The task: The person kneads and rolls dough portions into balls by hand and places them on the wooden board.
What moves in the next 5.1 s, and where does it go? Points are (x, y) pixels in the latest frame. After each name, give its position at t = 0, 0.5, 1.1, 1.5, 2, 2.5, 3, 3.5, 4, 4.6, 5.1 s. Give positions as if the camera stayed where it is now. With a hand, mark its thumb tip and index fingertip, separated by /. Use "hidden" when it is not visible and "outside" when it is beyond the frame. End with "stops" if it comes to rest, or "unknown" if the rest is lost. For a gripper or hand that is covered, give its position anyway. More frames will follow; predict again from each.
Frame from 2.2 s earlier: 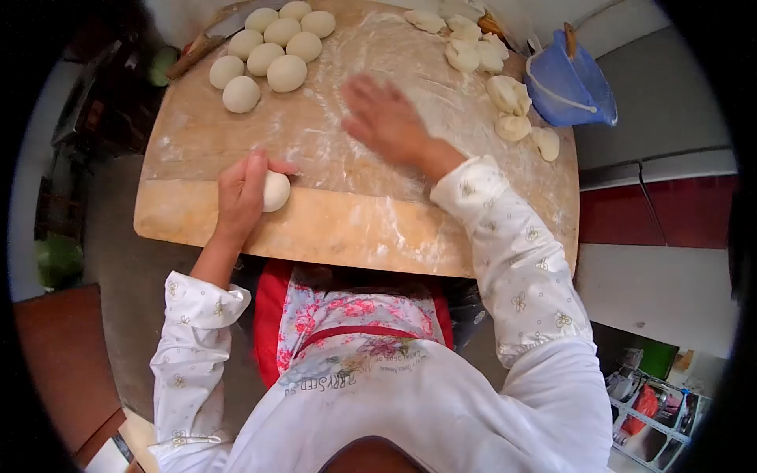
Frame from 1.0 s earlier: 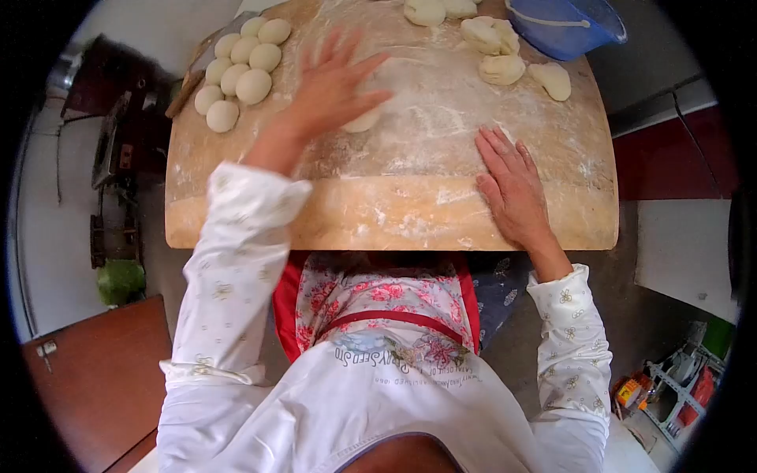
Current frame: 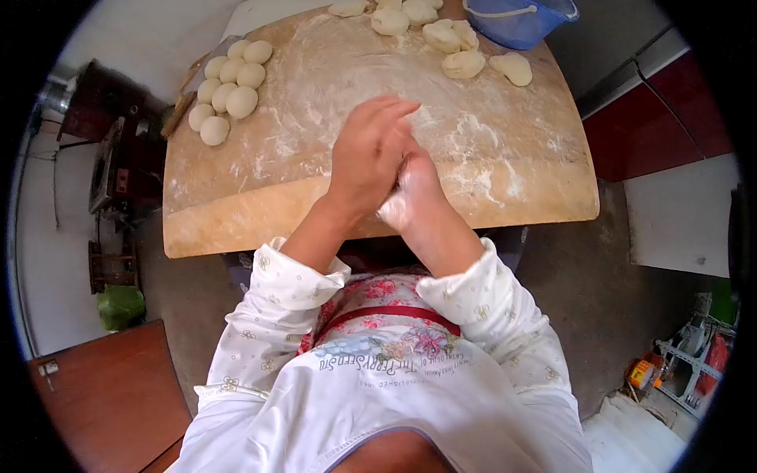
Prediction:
smooth round dough ball: (417, 137) (462, 152) (504, 170) (438, 165) (345, 165) (346, 161) (350, 156) (347, 159) (347, 159) (328, 146) (199, 142)
left hand: (403, 127)/(406, 94) (411, 134)/(393, 94) (404, 151)/(412, 115) (298, 156)/(293, 133) (311, 154)/(307, 137) (293, 141)/(306, 121) (307, 116)/(310, 104) (285, 126)/(312, 109) (288, 136)/(312, 114) (353, 160)/(335, 123) (210, 140)/(192, 129)
right hand: (403, 120)/(371, 119) (484, 129)/(459, 124) (528, 152)/(502, 145) (348, 121)/(353, 81) (352, 175)/(341, 147) (361, 124)/(355, 105) (397, 115)/(391, 101) (396, 105)/(382, 89) (392, 103)/(370, 89) (418, 146)/(422, 124) (405, 151)/(402, 139)

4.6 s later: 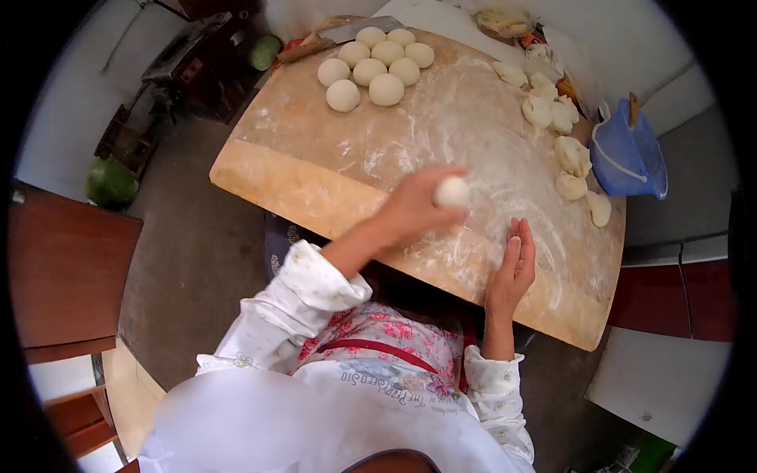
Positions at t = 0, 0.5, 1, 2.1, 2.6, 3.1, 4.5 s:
smooth round dough ball: (451, 193) (305, 92) (322, 90) (311, 91) stops
irregular dough piece: (571, 186) (571, 186) (571, 186) (567, 179) (548, 231) hidden (498, 184)
left hand: (462, 218)/(463, 174) (317, 97)/(307, 74) (345, 111)/(320, 74) (441, 183)/(452, 150) (438, 184)/(443, 156) (437, 184)/(445, 156) (430, 174)/(437, 150)
right hand: (515, 238)/(523, 220) (501, 235)/(501, 222) (495, 234)/(495, 223) (579, 182)/(571, 174) (555, 238)/(554, 220) (482, 240)/(497, 204) (512, 157)/(530, 135)

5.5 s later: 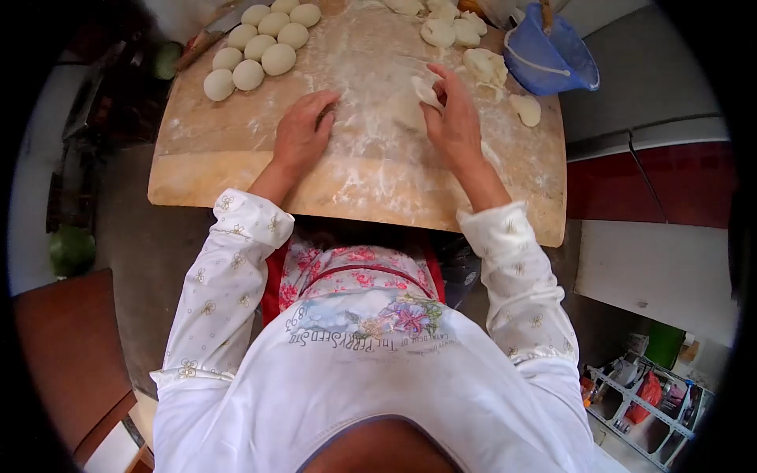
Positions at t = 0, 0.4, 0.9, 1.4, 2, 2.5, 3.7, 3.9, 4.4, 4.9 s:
irregular dough piece: (425, 93) (411, 141) (399, 155) (412, 143) (406, 148) hidden hidden (393, 154) stops
left hand: (329, 115)/(335, 95) (346, 100)/(345, 90) (434, 117)/(417, 127) (420, 120)/(428, 113) (436, 108)/(423, 110) (426, 108)/(416, 108) (427, 125)/(420, 124) (415, 110)/(414, 109) (417, 113)/(415, 118) (404, 123)/(401, 128)
right hand: (421, 110)/(423, 86) (436, 180)/(438, 167) (414, 158)/(426, 140) (434, 153)/(433, 149) (422, 141)/(424, 135) (407, 146)/(406, 134) (409, 145)/(414, 137) (409, 143)/(409, 135) (408, 153)/(407, 140) (397, 165)/(399, 155)

